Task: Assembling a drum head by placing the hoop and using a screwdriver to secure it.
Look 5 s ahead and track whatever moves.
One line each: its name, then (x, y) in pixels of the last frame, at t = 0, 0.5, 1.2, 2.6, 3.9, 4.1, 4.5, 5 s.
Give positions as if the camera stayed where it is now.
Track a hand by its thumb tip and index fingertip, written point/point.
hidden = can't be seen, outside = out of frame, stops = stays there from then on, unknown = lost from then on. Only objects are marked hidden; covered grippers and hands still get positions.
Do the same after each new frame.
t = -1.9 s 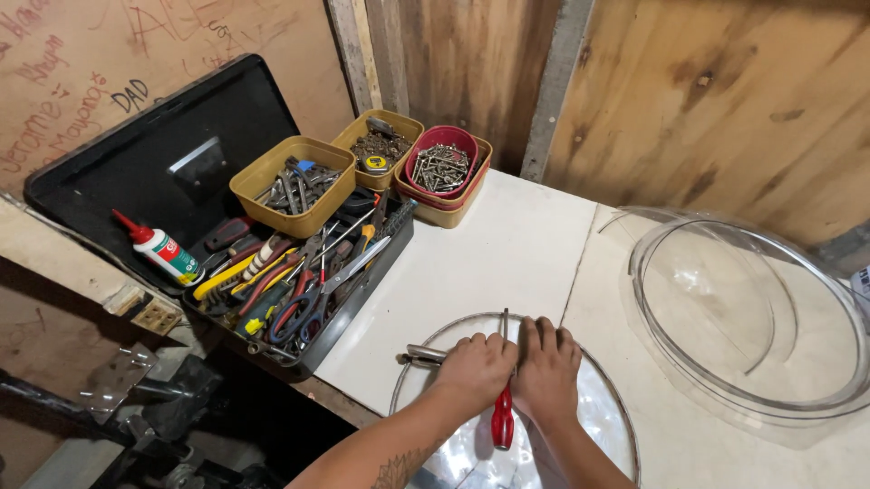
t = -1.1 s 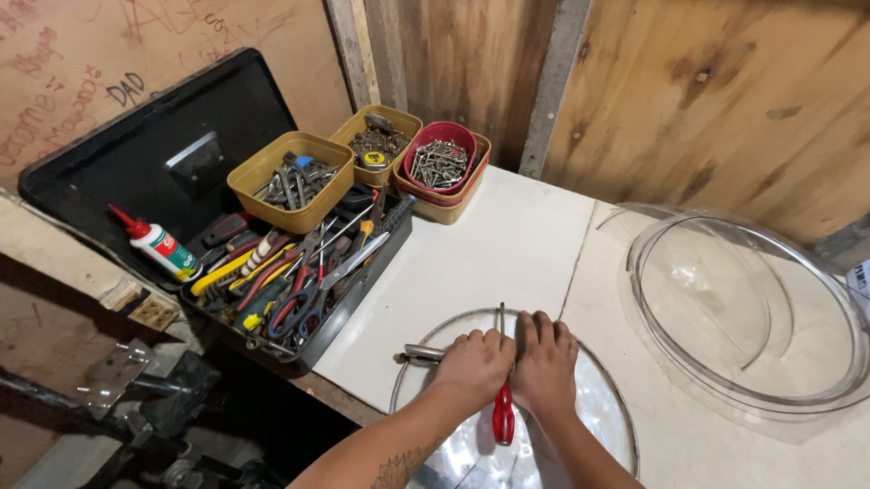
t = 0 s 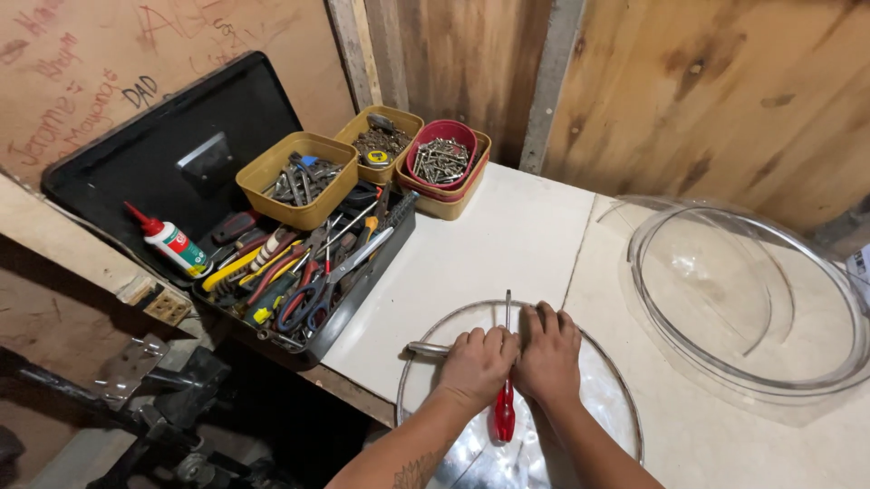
red-handled screwdriver clamped in locking pliers: (506, 391) (504, 391) (505, 391) (506, 389) (451, 371) (405, 398) (369, 434) (481, 356)
clear drum head with metal hoop: (521, 417) (521, 417) (521, 417) (521, 417) (521, 417) (506, 396) (506, 401) (512, 402)
left hand: (498, 347)/(508, 338) (503, 343)/(506, 338) (515, 335)/(504, 340) (513, 334)/(504, 342) (447, 343)/(450, 328) (389, 376)/(401, 356) (384, 420)/(372, 405) (472, 328)/(481, 329)
right hand: (513, 335)/(526, 306) (514, 338)/(526, 307) (511, 335)/(527, 307) (514, 335)/(528, 307) (511, 332)/(521, 301) (527, 321)/(545, 298) (562, 368)/(559, 345) (502, 331)/(516, 297)

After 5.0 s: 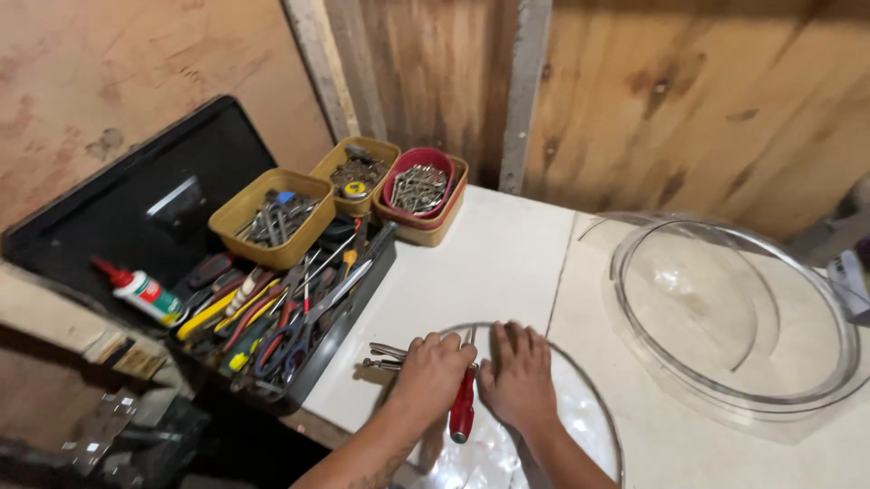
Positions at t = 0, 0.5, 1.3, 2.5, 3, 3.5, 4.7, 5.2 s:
red-handled screwdriver clamped in locking pliers: (465, 390) (469, 384) (469, 385) (462, 405) (468, 399) (477, 396) (482, 410) (489, 418)
left hand: (454, 361)/(464, 360) (472, 359)/(473, 360) (473, 369)/(477, 360) (463, 374)/(468, 367) (468, 368)/(474, 362) (475, 378)/(483, 360) (477, 379)/(482, 372) (489, 384)/(493, 369)
right hand: (486, 361)/(500, 324) (488, 364)/(498, 326) (488, 363)/(499, 326) (488, 361)/(500, 325) (488, 363)/(499, 324) (491, 367)/(499, 324) (493, 371)/(498, 325) (505, 356)/(503, 331)

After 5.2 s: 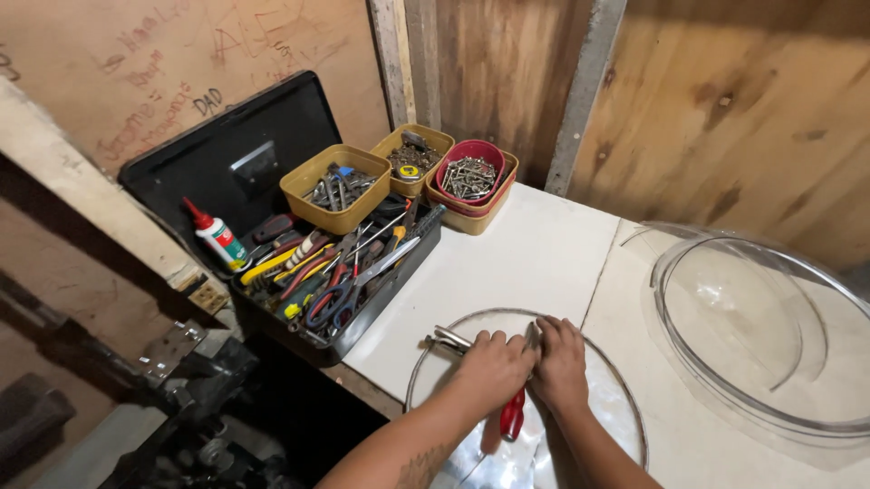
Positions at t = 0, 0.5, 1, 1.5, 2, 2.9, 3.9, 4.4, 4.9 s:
red-handled screwdriver clamped in locking pliers: (517, 397) (519, 389) (519, 389) (522, 396) (494, 346) (503, 391) (520, 390) stops
left hand: (521, 365)/(525, 353) (422, 370)/(440, 332) (472, 396)/(468, 369) (521, 383)/(531, 372) (495, 340)/(490, 335) (506, 358)/(509, 349) unknown
right hand: (538, 342)/(539, 319) (630, 360)/(637, 340) (580, 385)/(577, 376) (543, 380)/(545, 386) (526, 344)/(536, 314) (540, 344)/(544, 315) (535, 346)/(534, 322) (542, 349)/(538, 324) (541, 352)/(536, 324)

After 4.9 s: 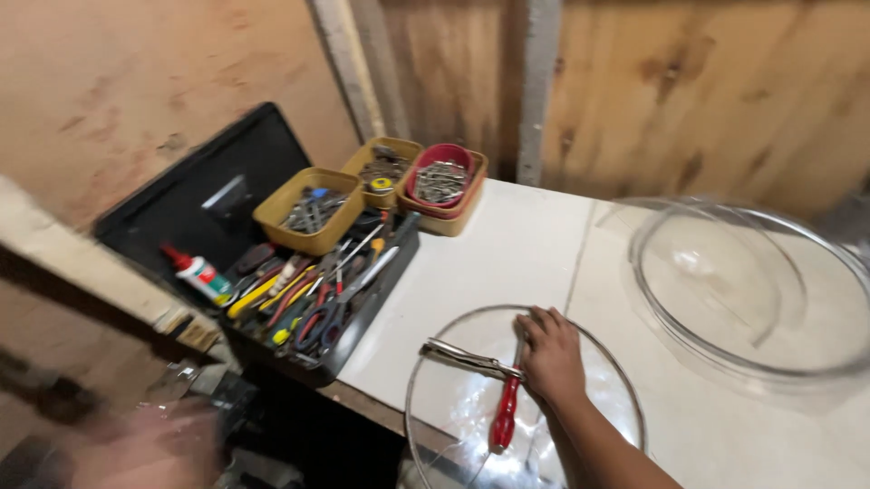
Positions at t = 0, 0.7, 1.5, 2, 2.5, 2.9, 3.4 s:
red-handled screwdriver clamped in locking pliers: (510, 384) (492, 362) (493, 363) (491, 356) (492, 346) (494, 370) (498, 369)
left hand: outside/(331, 461) (512, 352)/(492, 309) (492, 341)/(494, 340) (494, 335)/(497, 335) (498, 329)/(495, 330) (495, 345)/(497, 345) (497, 343)/(499, 342)

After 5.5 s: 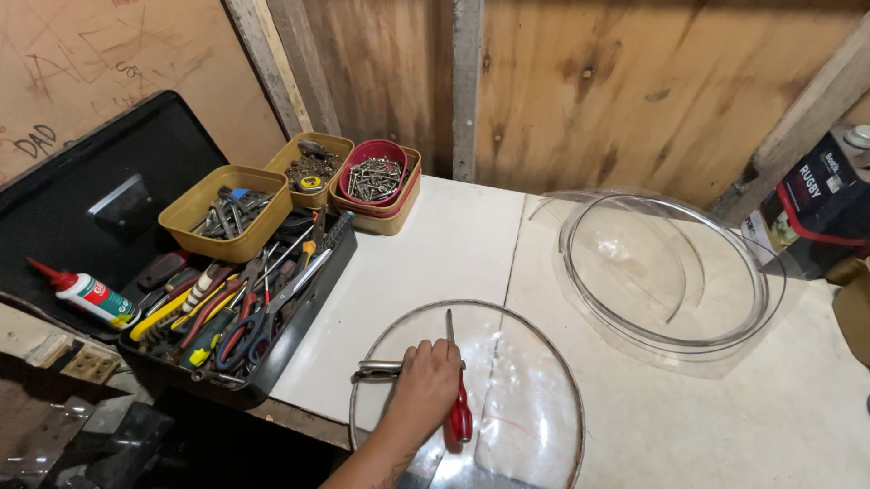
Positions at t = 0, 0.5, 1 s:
red-handled screwdriver clamped in locking pliers: (458, 386) (434, 370) (434, 370)
left hand: (443, 368)/(451, 353) (493, 403)/(487, 361) (462, 443)/(456, 414)

